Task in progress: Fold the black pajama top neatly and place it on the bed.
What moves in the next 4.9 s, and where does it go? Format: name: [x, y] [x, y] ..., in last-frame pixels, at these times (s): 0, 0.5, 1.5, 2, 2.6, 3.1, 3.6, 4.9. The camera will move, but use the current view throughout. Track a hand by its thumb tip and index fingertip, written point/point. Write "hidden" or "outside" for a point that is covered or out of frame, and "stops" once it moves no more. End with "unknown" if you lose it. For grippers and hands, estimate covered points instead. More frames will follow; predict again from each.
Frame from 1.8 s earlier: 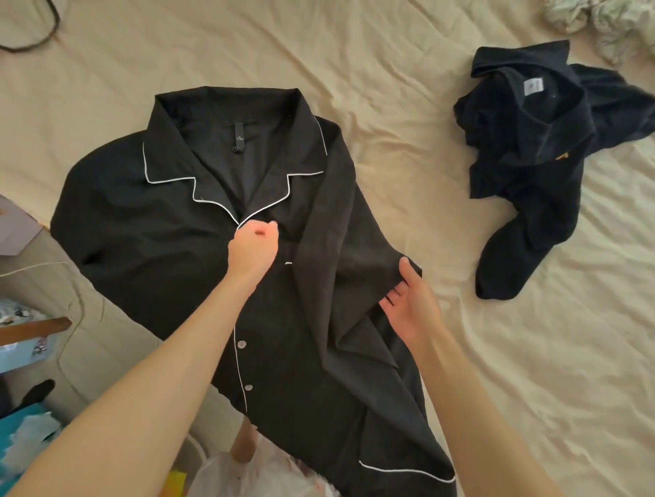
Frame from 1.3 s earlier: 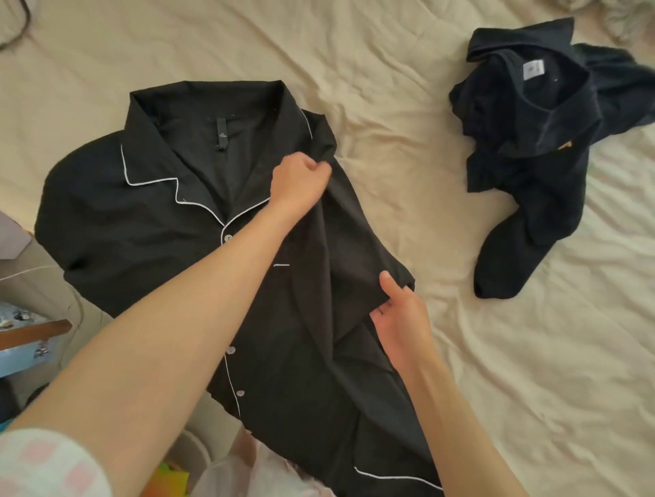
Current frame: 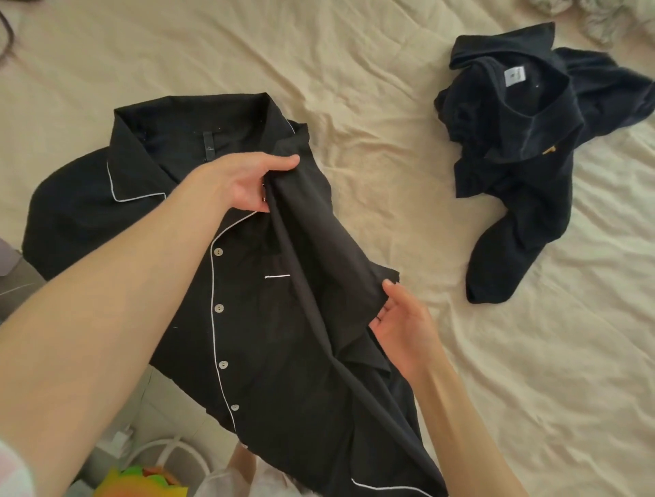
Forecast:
black pajama top with white piping: [251, 282] [254, 279] [216, 310] [218, 305] [218, 300] [222, 296] [218, 301] [92, 305]
left hand: [303, 165]/[305, 172] [321, 156]/[317, 123] [267, 393]/[265, 378] [240, 396]/[235, 385] [189, 387]/[192, 376] [205, 375]/[189, 363] [112, 393]/[121, 368] outside
right hand: [376, 281]/[366, 275] [400, 243]/[379, 242] [250, 441]/[243, 408] [310, 402]/[312, 371] [283, 391]/[284, 366] [267, 390]/[256, 348] [243, 363]/[251, 337] [86, 298]/[103, 268]

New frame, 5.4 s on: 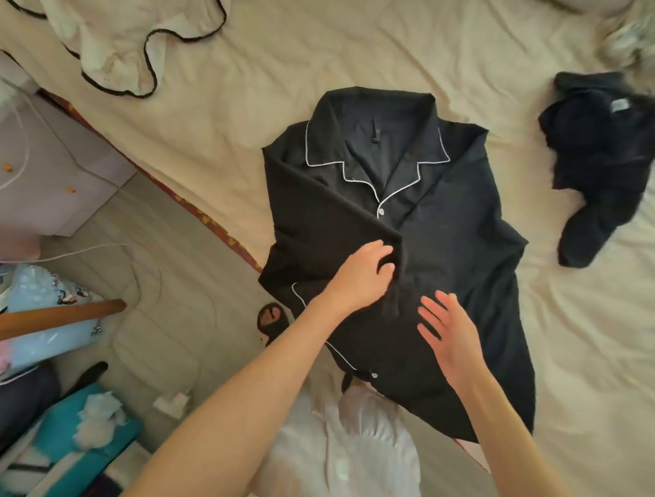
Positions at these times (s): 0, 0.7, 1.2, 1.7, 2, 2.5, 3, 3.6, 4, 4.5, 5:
black pajama top with white piping: [394, 236] [398, 250] [393, 254] [396, 260] [398, 259] [398, 262] [390, 259] [386, 256] [386, 256] [386, 245] [387, 248]
left hand: [392, 264]/[392, 247] [352, 307]/[340, 296] [466, 385]/[479, 365] [458, 355]/[454, 347] [448, 363]/[426, 361] [428, 346]/[404, 335] [466, 381]/[446, 367] [344, 333]/[332, 323] [296, 267]/[298, 266] [257, 255]/[261, 260] [268, 259]/[259, 250]
right hand: [445, 294]/[433, 290] [415, 310]/[405, 311] [445, 331]/[435, 334] [469, 327]/[459, 333] [492, 338]/[488, 349] [513, 335]/[507, 349] [520, 359]/[512, 352] [443, 282]/[440, 272] [317, 173]/[324, 166] [282, 139]/[286, 131] [357, 228]/[364, 209]

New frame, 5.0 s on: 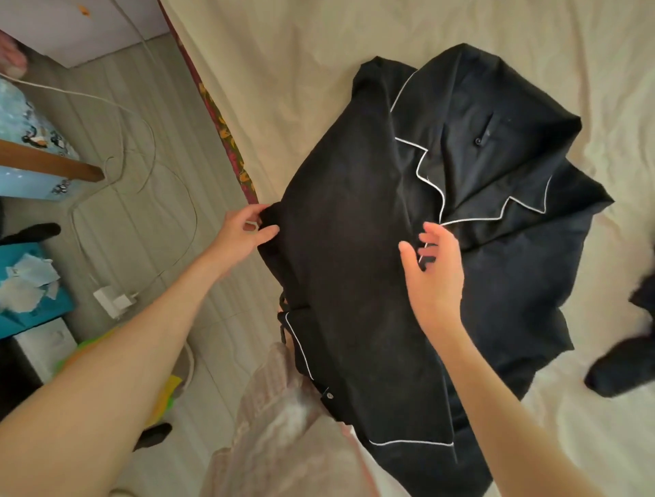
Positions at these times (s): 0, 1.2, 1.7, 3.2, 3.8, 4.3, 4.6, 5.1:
black pajama top with white piping: [409, 266] [413, 269] [409, 282] [394, 357] [393, 333] [401, 338] [434, 421] [501, 358]
left hand: [277, 222]/[271, 203] [249, 301]/[253, 293] [241, 379]/[239, 375] [202, 493]/[198, 480] outside/[205, 494] outside outside [241, 197]/[259, 182]
right hand: [403, 243]/[422, 224] [376, 350]/[394, 317] [358, 442]/[372, 410] [258, 443]/[262, 423] outside outside outside outside

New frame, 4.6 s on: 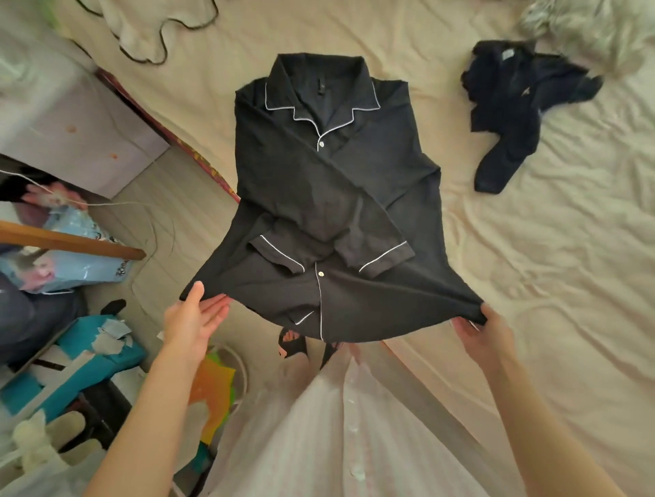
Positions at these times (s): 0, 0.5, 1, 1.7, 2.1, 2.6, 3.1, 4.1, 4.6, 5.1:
black pajama top with white piping: [333, 205] [328, 142] [327, 124] [330, 143] [330, 147] [328, 127] [380, 120] [391, 146] [391, 148] [401, 152]
left hand: [203, 284]/[211, 291] [171, 88]/[185, 102] [228, 86]/[227, 87] [243, 180]/[254, 198] [231, 193]/[235, 203] [239, 143]/[225, 147] [409, 182]/[421, 168] [351, 219]/[380, 192] [357, 182]/[354, 185] [351, 170]/[354, 178]
right hand: [482, 292]/[473, 304] [501, 104]/[483, 109] [449, 73]/[443, 80] [435, 177]/[433, 187] [444, 186]/[444, 197] [405, 180]/[416, 169] [455, 159]/[441, 176] [453, 194]/[448, 199] [436, 193]/[438, 201] [454, 179]/[456, 184]

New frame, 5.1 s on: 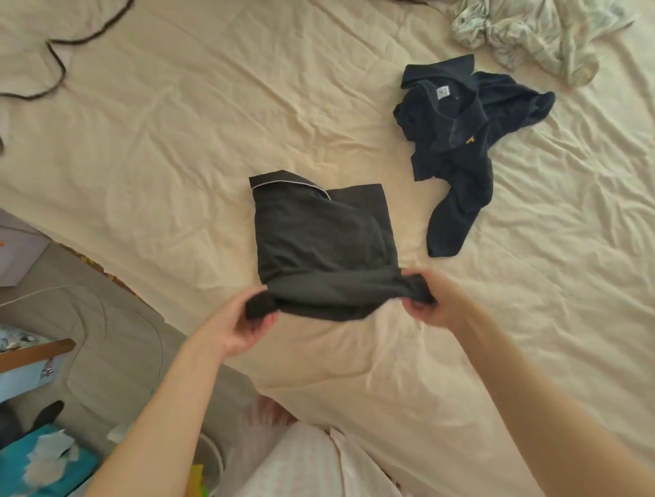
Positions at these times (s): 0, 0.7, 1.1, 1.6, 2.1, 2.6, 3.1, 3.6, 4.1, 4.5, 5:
black pajama top with white piping: [327, 251] [322, 225] [321, 224] [323, 241] [344, 354] outside outside outside outside outside outside
left hand: [268, 286]/[273, 300] [311, 231]/[310, 204] [265, 223]/[236, 206] [263, 235]/[256, 226] [253, 332]/[248, 310] outside outside outside outside outside outside
right hand: [399, 276]/[402, 281] [345, 234]/[350, 207] [383, 211]/[394, 217] [380, 234]/[380, 233] [440, 358]/[433, 346] outside outside outside outside outside outside

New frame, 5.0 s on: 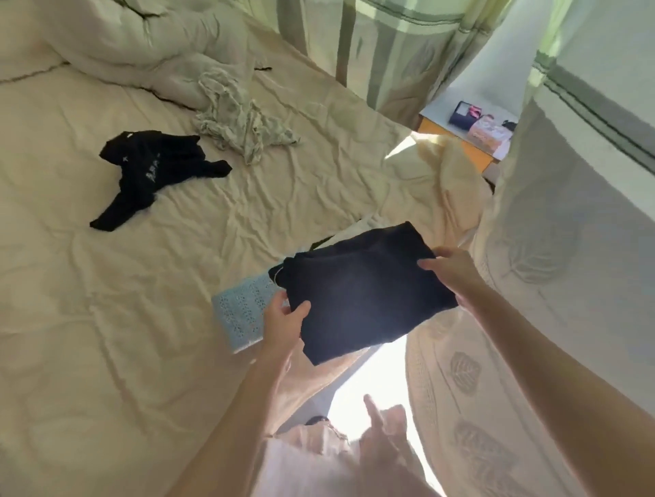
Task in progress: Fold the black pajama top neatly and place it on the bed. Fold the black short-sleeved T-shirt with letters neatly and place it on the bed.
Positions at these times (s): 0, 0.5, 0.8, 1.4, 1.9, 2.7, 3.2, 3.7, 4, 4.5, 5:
black pajama top with white piping: [363, 289] [372, 245] [362, 257] [348, 252] stops
left hand: [308, 302]/[305, 291] [340, 244]/[326, 244] [333, 257]/[321, 257] [359, 269]/[343, 246] [347, 251]/[331, 236] outside outside outside outside outside outside
right hand: [420, 260]/[418, 257] [412, 202]/[409, 204] [399, 215]/[398, 219] [379, 241]/[366, 225] [363, 243]/[349, 223] outside outside outside outside outside [16, 201]/[46, 188]

